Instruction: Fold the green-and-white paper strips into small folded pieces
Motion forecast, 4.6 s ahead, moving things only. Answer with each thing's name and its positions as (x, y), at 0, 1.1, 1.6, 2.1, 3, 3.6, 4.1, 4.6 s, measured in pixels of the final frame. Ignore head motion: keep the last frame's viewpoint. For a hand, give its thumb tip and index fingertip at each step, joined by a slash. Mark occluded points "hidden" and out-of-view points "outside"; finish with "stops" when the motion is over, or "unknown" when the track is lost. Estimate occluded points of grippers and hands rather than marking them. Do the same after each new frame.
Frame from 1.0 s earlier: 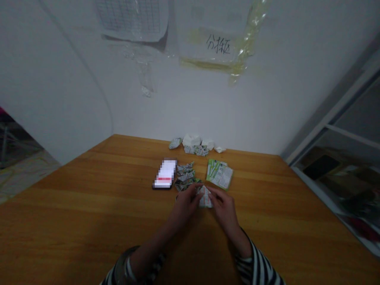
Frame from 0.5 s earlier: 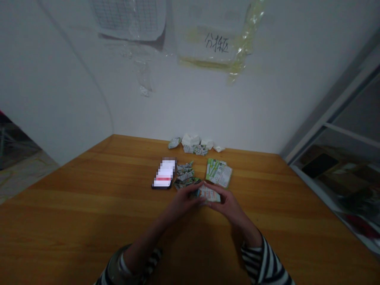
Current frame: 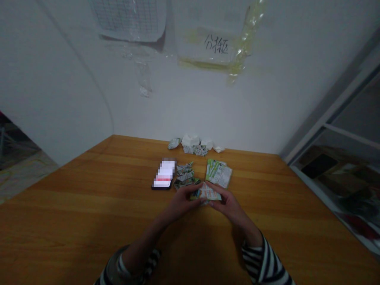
folded green-and-white paper piece: (206, 193) (204, 194) (205, 193) (204, 193) (207, 198) (208, 202) (209, 202) (200, 196)
left hand: (205, 200)/(205, 184) (204, 200)/(205, 191) (204, 199)/(208, 193) (198, 186)/(200, 184) (201, 198)/(207, 195) (208, 200)/(214, 202) (210, 203)/(216, 204) unknown
right hand: (209, 204)/(207, 183) (210, 197)/(207, 194) (211, 195)/(210, 195) (214, 190)/(211, 185) (212, 196)/(208, 196) (212, 194)/(212, 197) (213, 194)/(213, 197) (205, 201)/(202, 189)

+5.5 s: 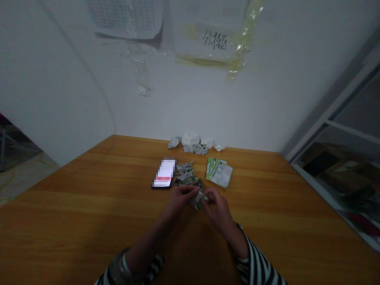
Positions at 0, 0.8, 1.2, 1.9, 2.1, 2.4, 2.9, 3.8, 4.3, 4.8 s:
folded green-and-white paper piece: (199, 199) (208, 198) (206, 194) (204, 201) (205, 204) (203, 201) (202, 200) (203, 203) (206, 196) (204, 196)
left hand: (201, 191)/(200, 192) (207, 195)/(207, 195) (202, 188)/(206, 184) (202, 197)/(207, 194) (202, 203)/(207, 201) (199, 201)/(205, 200) (202, 191)/(205, 191) (203, 195)/(203, 197) (202, 192)/(207, 192) (202, 194)/(205, 192)
right hand: (203, 202)/(203, 198) (208, 197)/(207, 194) (213, 198)/(206, 193) (207, 201)/(202, 198) (207, 203)/(202, 201) (206, 202)/(200, 197) (209, 202)/(202, 191) (203, 199)/(200, 193) (212, 194)/(207, 190) (210, 196)/(206, 192)

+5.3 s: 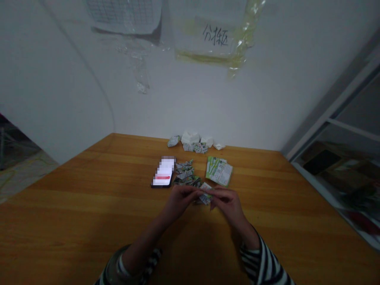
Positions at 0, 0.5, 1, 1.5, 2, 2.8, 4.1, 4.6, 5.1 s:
left hand: (202, 193)/(204, 194) (203, 199)/(203, 195) (203, 189)/(200, 193) (206, 191)/(206, 188) (207, 194)/(210, 192) (209, 195)/(211, 197) (205, 193)/(201, 205) (206, 198)/(206, 183) (201, 193)/(203, 192)
right hand: (210, 198)/(206, 192) (211, 199)/(212, 197) (212, 191)/(214, 194) (209, 193)/(211, 187) (206, 195)/(211, 183) (206, 198)/(206, 183) (211, 202)/(204, 200) (218, 193)/(213, 193) (212, 193)/(213, 193)

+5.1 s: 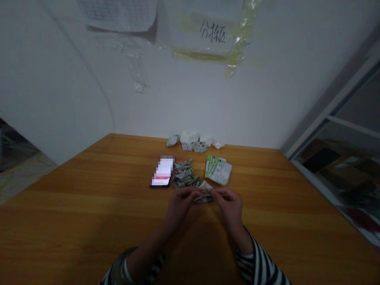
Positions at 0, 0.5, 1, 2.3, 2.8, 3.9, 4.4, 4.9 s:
left hand: (199, 193)/(202, 192) (201, 189)/(201, 191) (202, 188)/(199, 186) (209, 201)/(209, 194) (202, 191)/(202, 188) (201, 190)/(200, 190) (199, 192)/(202, 197) (201, 196)/(204, 195)
right hand: (211, 193)/(212, 193) (209, 190)/(210, 193) (209, 191)/(213, 193) (206, 197)/(202, 186) (210, 194)/(204, 192) (200, 198)/(200, 210) (205, 193)/(200, 191) (205, 191)/(203, 191)

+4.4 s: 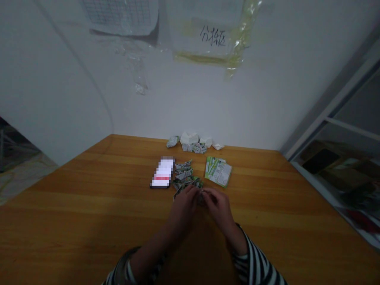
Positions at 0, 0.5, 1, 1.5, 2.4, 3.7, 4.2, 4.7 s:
left hand: (199, 193)/(203, 197) (201, 196)/(204, 196) (205, 194)/(208, 195) (201, 188)/(204, 190) (195, 189)/(198, 190) (205, 198)/(203, 193) (200, 192)/(201, 192) (185, 180)/(185, 171)
right hand: (205, 194)/(200, 192) (206, 192)/(203, 192) (208, 191)/(206, 192) (215, 187)/(211, 187) (219, 192)/(216, 197) (207, 197)/(211, 193) (208, 195)/(206, 190) (220, 184)/(219, 176)

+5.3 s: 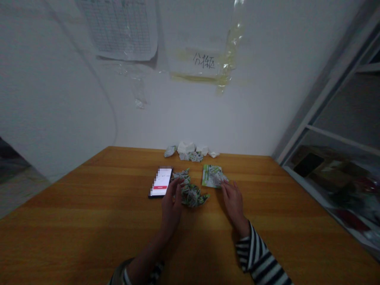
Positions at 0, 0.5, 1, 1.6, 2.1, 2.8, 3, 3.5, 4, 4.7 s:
green-and-white printed paper sheet: (217, 179) (219, 179) (192, 199) (205, 200) (202, 197) (202, 200) (201, 201) (202, 202) (202, 202) (196, 197)
left hand: (182, 187)/(182, 179) (188, 189)/(186, 181) (192, 192)/(194, 190) (198, 195)/(202, 192) (198, 198)/(193, 180) (195, 194)/(190, 181) (193, 193)/(189, 179) (195, 195)/(193, 184) (192, 193)/(192, 184) (186, 191)/(185, 178)
right hand: (223, 188)/(218, 184) (220, 190)/(217, 189) (201, 214)/(193, 217) (213, 193)/(216, 200) (211, 195)/(210, 195) (211, 196)/(210, 199) (210, 196)/(207, 198) (211, 196)/(209, 198) (210, 197)/(210, 204) (204, 201)/(210, 183)

